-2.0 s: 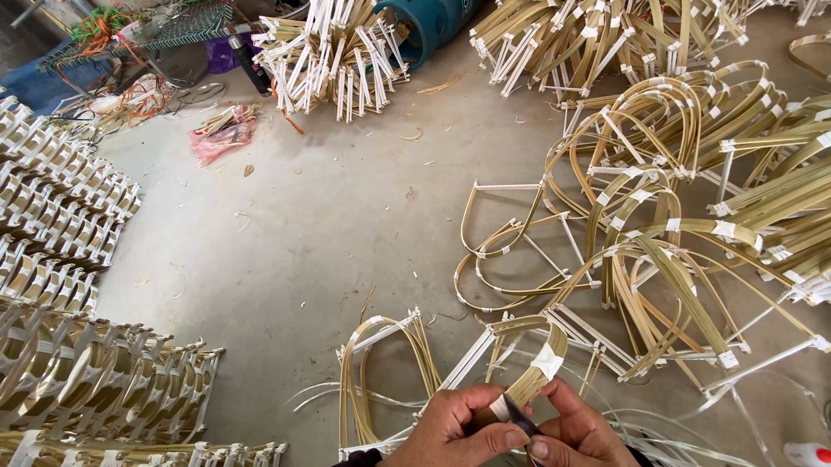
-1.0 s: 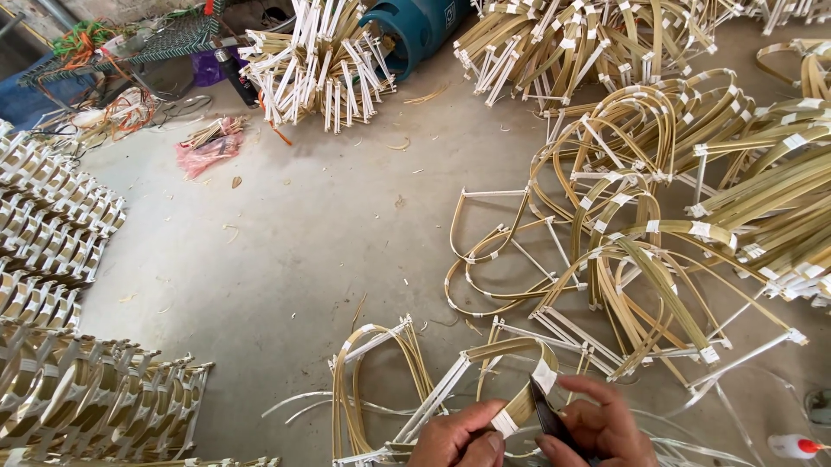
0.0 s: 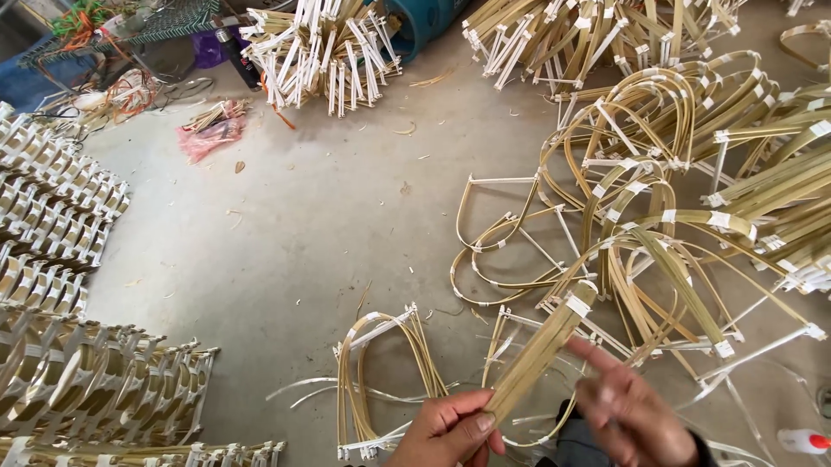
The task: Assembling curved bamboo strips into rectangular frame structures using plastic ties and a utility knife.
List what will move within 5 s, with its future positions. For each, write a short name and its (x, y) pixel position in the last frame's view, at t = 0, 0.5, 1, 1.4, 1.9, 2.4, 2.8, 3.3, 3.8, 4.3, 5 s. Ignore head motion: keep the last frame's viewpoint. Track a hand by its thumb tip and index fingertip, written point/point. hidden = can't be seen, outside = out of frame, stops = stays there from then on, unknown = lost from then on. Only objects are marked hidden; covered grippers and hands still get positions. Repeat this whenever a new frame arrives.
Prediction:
small dark utility knife: (544, 415) (539, 419) (535, 421) (527, 426) (528, 425) (559, 428) (535, 433) (562, 430) (562, 427) (561, 434) (558, 421)
U-shaped bamboo frame with white crossbar: (539, 357) (530, 373) (520, 374) (519, 374) (515, 373) (503, 400) (510, 386) (502, 394) (500, 394) (493, 398) (504, 376)
left hand: (491, 423)/(511, 410) (476, 439)/(486, 443) (460, 443)/(474, 442) (458, 442)/(476, 436) (460, 445)/(475, 436) (441, 460)/(451, 447) (448, 456)/(459, 445) (428, 458)/(438, 446) (429, 466)/(439, 451) (423, 465)/(432, 449) (445, 452)/(455, 435)
right hand: (617, 381)/(573, 338) (546, 432)/(534, 394) (542, 436)/(529, 385) (535, 436)/(525, 383) (535, 438)/(517, 375) (564, 449)/(547, 418) (549, 447)/(538, 393) (572, 446)/(554, 412) (570, 439)/(557, 427) (573, 449)/(549, 416) (570, 437)/(548, 393)

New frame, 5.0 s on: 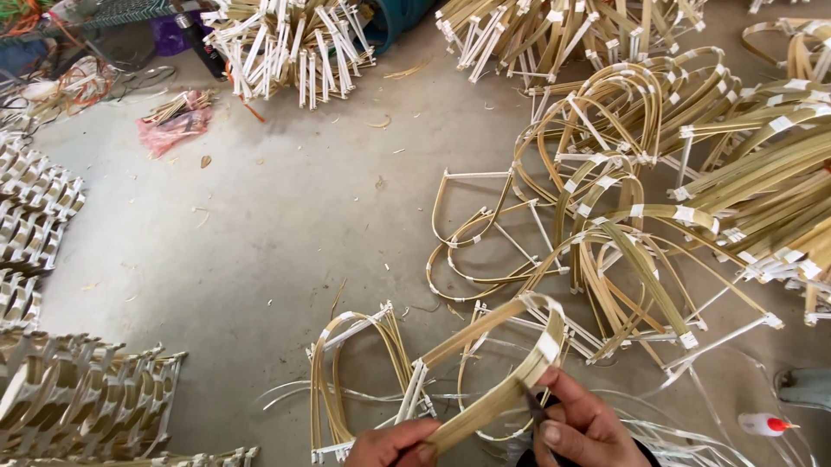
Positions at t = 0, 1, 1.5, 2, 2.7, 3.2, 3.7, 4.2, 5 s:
small dark utility knife: (536, 411) (514, 428) (583, 401) hidden hidden hidden hidden hidden hidden
U-shaped bamboo frame with white crossbar: (483, 370) (491, 367) (452, 358) (432, 368) (354, 341) (311, 361) (325, 367) (338, 372) (435, 260)
left hand: (427, 450)/(436, 432) (451, 445)/(462, 432) (418, 442)/(430, 422) (413, 429)/(420, 407) (321, 365)/(330, 343) (274, 384)/(279, 367) (279, 388)/(280, 366) (314, 398)/(304, 385) (326, 378)/(311, 362)
right hand: (548, 426)/(526, 384) (519, 444)/(506, 370) (586, 423)/(568, 379) (592, 367)/(584, 329) (457, 190)/(461, 215) (376, 337)/(355, 332) (404, 407)/(382, 409) (394, 370)/(399, 344) (468, 277)/(474, 279)

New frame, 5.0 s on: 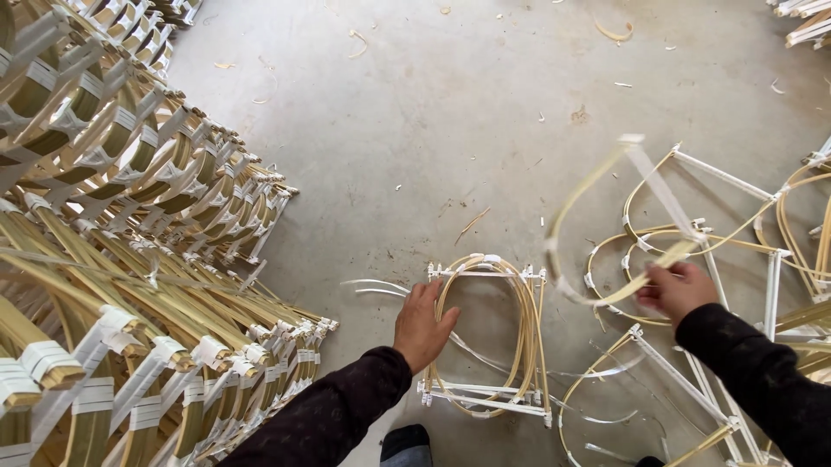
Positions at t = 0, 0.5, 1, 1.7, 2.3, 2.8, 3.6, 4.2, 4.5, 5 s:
U-shaped bamboo frame with white crossbar: (621, 227) (657, 229) stops
U-shaped bamboo frame with white crossbar: (486, 331) (526, 370) (552, 463) (529, 466) (526, 466) outside outside (514, 359) (494, 332) (502, 322)
left hand: (455, 309)/(441, 281) (479, 368)/(486, 331) outside outside outside outside (523, 448)/(521, 456) (473, 321)/(471, 298) (438, 326)/(439, 296) (433, 331)/(434, 295)
right hand: (650, 267)/(649, 270) (624, 339)/(592, 316) outside outside outside outside (564, 463)/(546, 453) (557, 354)/(550, 342) (531, 330)/(537, 306) (616, 294)/(617, 267)

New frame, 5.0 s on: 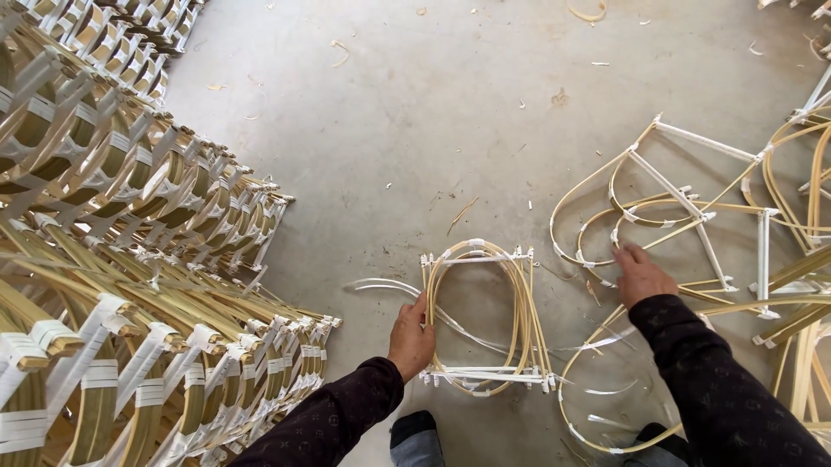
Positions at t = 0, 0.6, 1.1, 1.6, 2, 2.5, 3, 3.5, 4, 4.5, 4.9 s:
U-shaped bamboo frame with white crossbar: (623, 211) (491, 315) (486, 312) (486, 312) (486, 312) (486, 312) (486, 312) (482, 314) (491, 314) (489, 313) (520, 291)
U-shaped bamboo frame with white crossbar: (675, 254) (675, 254) (678, 251) (713, 194) (505, 305) (491, 308) stops
U-shaped bamboo frame with white crossbar: (667, 243) (667, 243) (667, 243) (667, 243) (667, 243) (647, 245) (498, 304) (477, 294) (494, 310) (491, 312) (529, 295)
left hand: (428, 327)/(428, 292) (421, 287)/(430, 286) (436, 310)/(431, 289) (435, 293)/(428, 278) (441, 296)/(445, 300) (433, 305)/(425, 279) (427, 276)/(439, 271) (422, 281)/(430, 279) (437, 287)/(436, 279) (435, 282)/(437, 269) (455, 261)/(448, 237)
right hand: (614, 280)/(612, 252) (537, 354)/(529, 340) (682, 278)/(684, 273) (764, 242)/(769, 244) (575, 280)/(563, 280) (630, 279)/(632, 272) (559, 355)/(539, 343) (542, 269)/(544, 262) (537, 256)/(549, 249) (587, 263)/(584, 253) (600, 310)/(570, 303)

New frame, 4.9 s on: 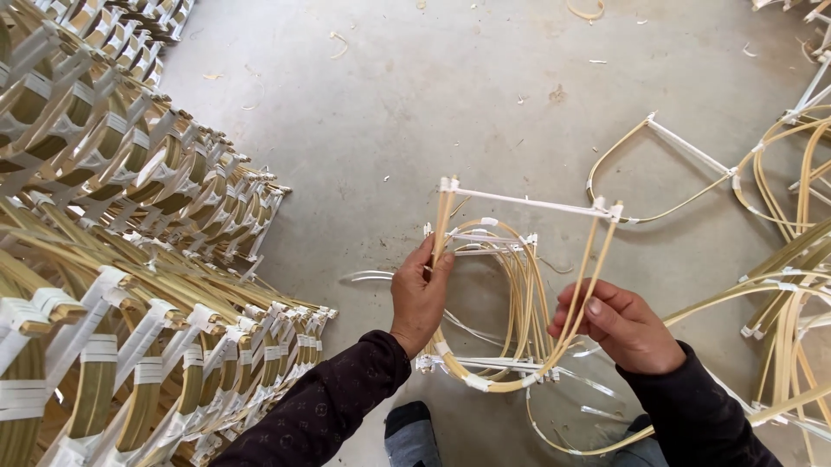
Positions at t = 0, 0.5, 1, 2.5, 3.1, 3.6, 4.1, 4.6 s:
U-shaped bamboo frame with white crossbar: (513, 285) (514, 296) (482, 305) (482, 300) hidden hidden hidden hidden
U-shaped bamboo frame with white crossbar: (522, 288) (531, 299) (483, 305) (482, 300) hidden hidden hidden hidden
U-shaped bamboo frame with white crossbar: (653, 170) (653, 170) (653, 170) (521, 280) (479, 285) stops
U-shaped bamboo frame with white crossbar: (605, 389) (605, 389) (605, 389) (605, 389) (605, 389) (679, 360) (464, 308) (455, 293)
left hand: (449, 254)/(442, 231) (446, 271)/(453, 254) (431, 290)/(417, 263) (410, 271)/(423, 240) (414, 283)/(412, 260) (415, 291)/(414, 266) (415, 293)/(415, 269) (416, 279)/(410, 258)
right hand: (591, 304)/(562, 298) (593, 287)/(586, 302) (545, 297)/(543, 274) (653, 243)/(640, 219) (585, 418)/(577, 401) (711, 416)/(704, 403) (578, 381)/(572, 359) (551, 317)/(556, 260)

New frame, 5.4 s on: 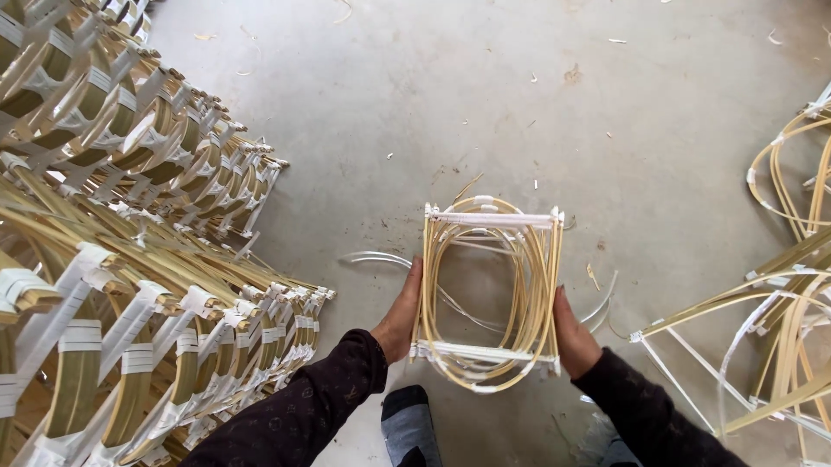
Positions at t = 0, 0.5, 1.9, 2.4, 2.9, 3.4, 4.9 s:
U-shaped bamboo frame with white crossbar: (491, 296) (488, 290) (481, 296) (485, 298) (517, 306) (543, 335) (559, 335)
U-shaped bamboo frame with white crossbar: (491, 296) (488, 290) (481, 296) (485, 298) (517, 306) (543, 335) (559, 335)
stack of curved bamboo frames: (491, 296) (488, 290) (482, 296) (485, 298) (517, 306) (543, 335) (559, 335)
U-shaped bamboo frame with white crossbar: (491, 296) (488, 290) (481, 296) (485, 298) (517, 306) (543, 335) (559, 335)
U-shaped bamboo frame with white crossbar: (491, 296) (488, 290) (481, 296) (485, 298) (517, 306) (543, 335) (559, 335)
U-shaped bamboo frame with white crossbar: (491, 288) (488, 282) (481, 288) (485, 290) (517, 298) (544, 327) (560, 328)
U-shaped bamboo frame with white crossbar: (491, 301) (488, 295) (482, 301) (485, 303) (517, 311) (543, 340) (558, 340)
white plastic tie strips: (405, 261) (405, 261) (405, 261) (405, 261) (405, 261) (405, 261) (460, 274)
left hand: (416, 261)/(436, 268) (406, 251)/(437, 255) (408, 261)/(425, 267) (403, 265)/(420, 269) (443, 275)/(455, 279) (484, 284)/(491, 294) (419, 286)/(420, 281)
right hand: (561, 290)/(527, 289) (560, 299)/(524, 299) (550, 310)/(533, 290) (565, 293)/(535, 279) (584, 314)/(552, 313) (606, 353)/(576, 345) (527, 315)/(527, 310)

